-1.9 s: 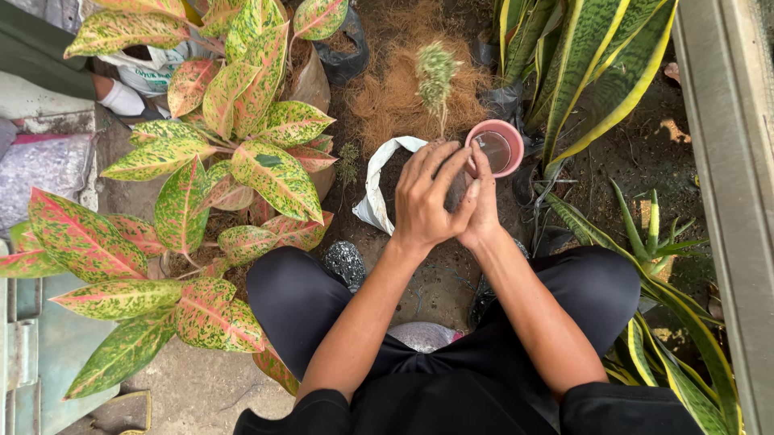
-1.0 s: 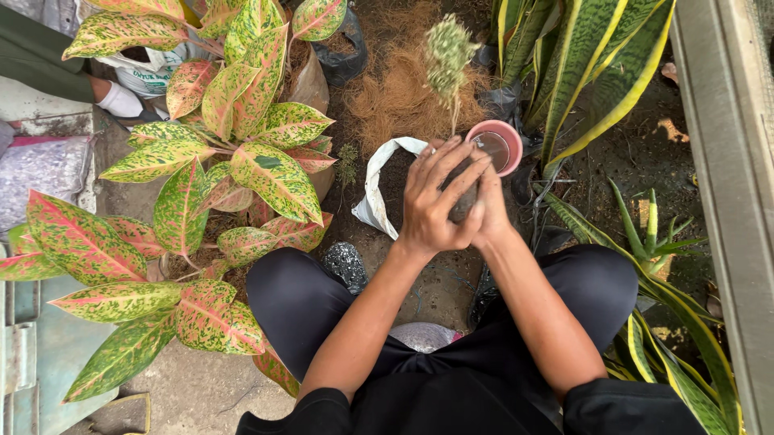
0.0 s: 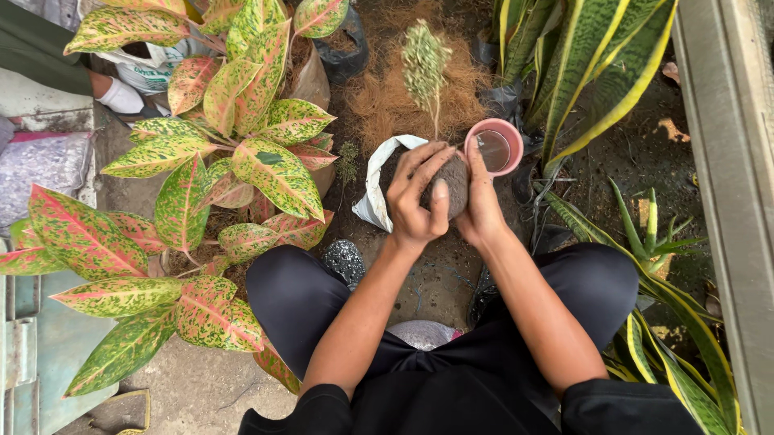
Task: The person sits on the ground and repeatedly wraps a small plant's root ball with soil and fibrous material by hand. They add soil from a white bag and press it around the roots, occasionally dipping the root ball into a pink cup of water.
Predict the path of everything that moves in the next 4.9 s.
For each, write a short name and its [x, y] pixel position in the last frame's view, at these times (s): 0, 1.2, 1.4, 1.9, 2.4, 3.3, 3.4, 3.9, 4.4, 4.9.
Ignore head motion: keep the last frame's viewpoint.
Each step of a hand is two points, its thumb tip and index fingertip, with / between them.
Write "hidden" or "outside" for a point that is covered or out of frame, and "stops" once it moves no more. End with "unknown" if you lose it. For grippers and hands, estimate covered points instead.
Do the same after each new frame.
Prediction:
left hand: [443, 180]/[447, 148] [440, 158]/[449, 131] [435, 156]/[449, 132] [439, 163]/[449, 143] [417, 155]/[445, 136] [432, 168]/[453, 140] [432, 161]/[450, 136] [474, 193]/[483, 162] [462, 198]/[463, 155] [455, 209]/[451, 161]
right hand: [476, 144]/[450, 150] [464, 159]/[445, 162] [463, 158]/[445, 161] [458, 165]/[444, 163] [445, 168]/[434, 167] [460, 168]/[440, 167] [463, 164]/[441, 166] [488, 150]/[464, 149] [482, 153]/[465, 158] [481, 156]/[453, 154]

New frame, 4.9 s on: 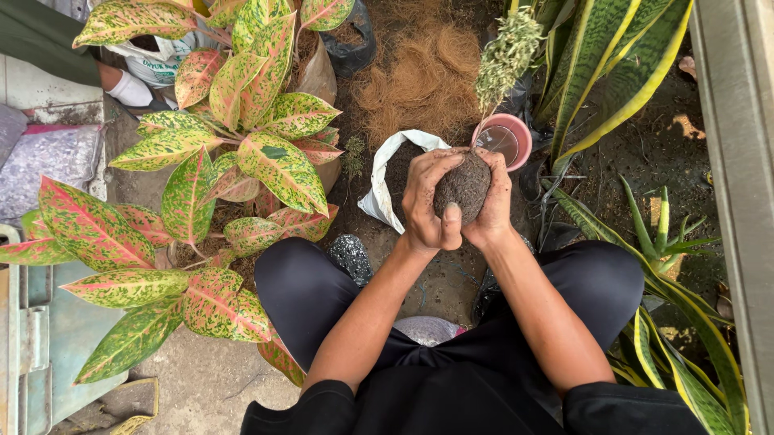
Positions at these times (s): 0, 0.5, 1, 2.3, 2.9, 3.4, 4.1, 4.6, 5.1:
small plant with soil root ball: [463, 185] [465, 186] [470, 185] [467, 190] [465, 193] [468, 190] [463, 190] [458, 171] [429, 156]
left hand: [457, 206]/[454, 157] [455, 207]/[453, 156] [452, 204]/[465, 155] [457, 208]/[464, 160] [454, 207]/[456, 165] [461, 201]/[468, 160] [455, 206]/[471, 168] [415, 163]/[436, 121] [389, 126]/[421, 120]
right hand: [486, 152]/[456, 150] [488, 153]/[468, 155] [493, 151]/[469, 150] [483, 164]/[455, 163] [482, 162]/[453, 167] [490, 154]/[461, 155] [485, 153]/[463, 155] [506, 139]/[456, 140] [509, 139]/[441, 132]

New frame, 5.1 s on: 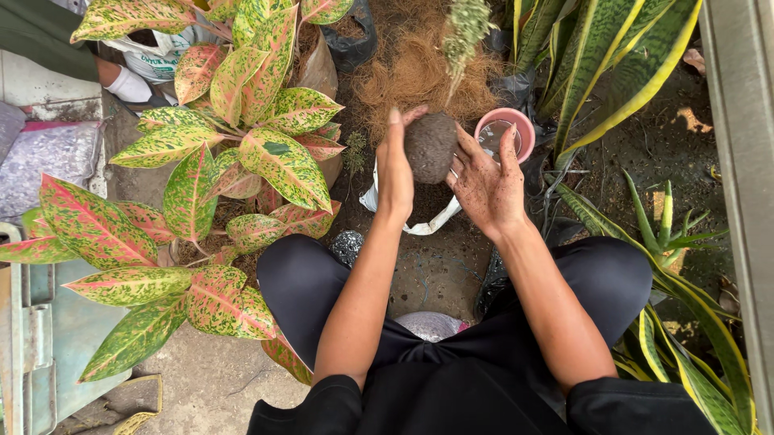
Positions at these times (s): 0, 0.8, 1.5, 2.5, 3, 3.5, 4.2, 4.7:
small plant with soil root ball: [432, 147] [471, 166] [477, 169] [475, 172] [475, 172] [473, 172] stops
left hand: [391, 116]/[423, 111] [460, 144]/[467, 132] [429, 203]/[421, 185] [437, 185]/[421, 165] [410, 173]/[410, 152] [407, 169]/[406, 156] [442, 181]/[428, 157] [444, 204]/[428, 184]
right hand: [513, 128]/[444, 123] [500, 132]/[458, 133] [511, 134]/[472, 140] [508, 138]/[471, 145] [507, 138]/[471, 145] [505, 139]/[469, 146] stops

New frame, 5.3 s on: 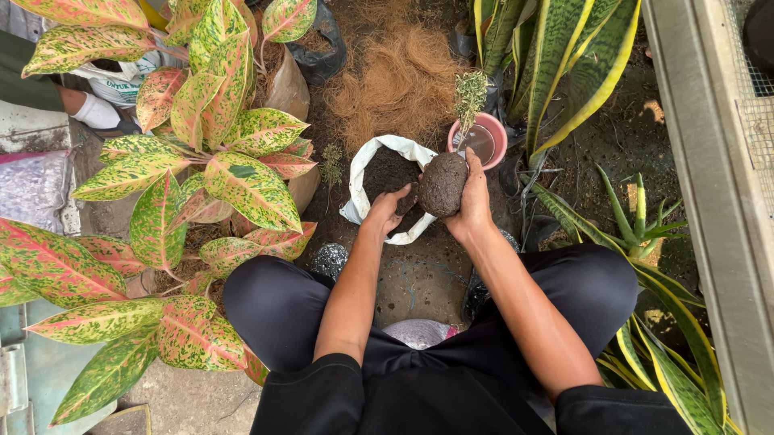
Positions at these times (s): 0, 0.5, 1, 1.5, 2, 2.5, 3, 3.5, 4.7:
small plant with soil root ball: [443, 184] [442, 183] [442, 184] [442, 185] [441, 188] [435, 190] [444, 188] [433, 192] [429, 199]
handful of dark soil: [408, 199] [400, 191] [404, 185] [402, 184] [397, 177] [395, 183] [376, 167] [388, 174] hidden
left hand: [408, 186]/[411, 187] [401, 181]/[402, 190] [407, 183]/[408, 176] [398, 175]/[407, 173] [401, 182]/[404, 171] [384, 167]/[400, 164] [357, 145]/[376, 137] [367, 154]/[394, 144] [407, 184]/[413, 160]
right hand: [472, 150]/[438, 159] [470, 149]/[436, 159] [472, 151]/[437, 158] [469, 152]/[438, 160] [467, 156]/[440, 162] [457, 157]/[435, 164] [467, 154]/[432, 159] [458, 154]/[418, 158] [441, 157]/[404, 162]

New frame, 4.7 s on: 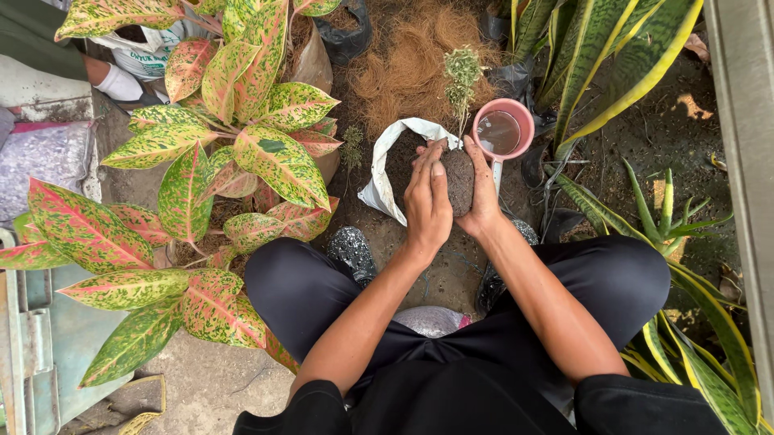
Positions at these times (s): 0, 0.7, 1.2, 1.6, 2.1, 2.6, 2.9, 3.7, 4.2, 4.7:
small plant with soil root ball: [455, 181] [453, 181] [445, 179] [435, 167] [456, 170] [456, 171] [455, 171] [441, 186] [442, 191] [424, 174]
left hand: [435, 164]/[441, 141] [441, 170]/[437, 143] [422, 161]/[437, 145] [395, 140]/[420, 131] [447, 162]/[428, 119] [429, 147]/[438, 111] [415, 142]/[431, 104] [424, 129]/[438, 136] [446, 138]/[457, 169] [402, 121]/[433, 142]
right hand: [470, 139]/[431, 143] [466, 139]/[423, 144] [472, 138]/[422, 147] [479, 128]/[436, 136] [469, 128]/[444, 135] [474, 132]/[452, 136] [478, 131]/[440, 135] [473, 146]/[475, 128] [470, 152]/[472, 130] [439, 161]/[456, 129]

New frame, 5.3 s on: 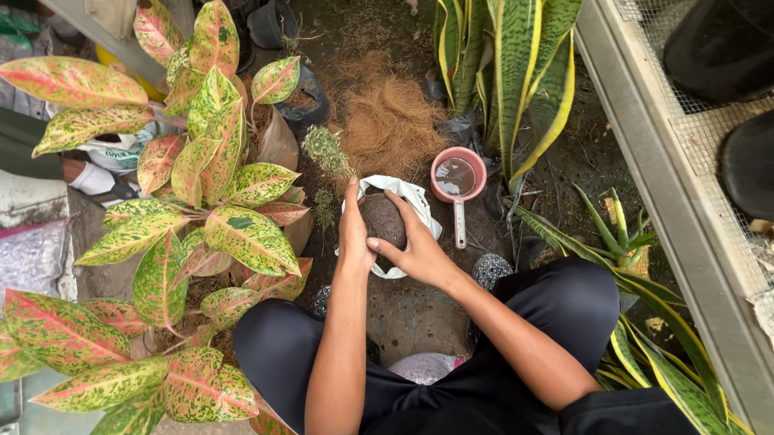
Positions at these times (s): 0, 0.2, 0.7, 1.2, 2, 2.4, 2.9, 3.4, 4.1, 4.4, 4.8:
small plant with soil root ball: [381, 222] [386, 220] [384, 222] [384, 234] [398, 237] [404, 228] [409, 224] stops
left hand: [349, 181]/[377, 190] [348, 182]/[380, 188] [351, 185]/[381, 193] [367, 191]/[384, 203] [396, 199]/[386, 203] [397, 219]/[385, 185] [417, 228]/[409, 195] [414, 220]/[414, 202] [412, 226]/[403, 197] stops
right hand: [371, 245]/[388, 193] [378, 235]/[391, 192] [383, 229]/[391, 195] [395, 226]/[400, 204] [414, 202]/[384, 212] [420, 194]/[390, 200] [424, 196]/[398, 199] [424, 199]/[404, 206] stops

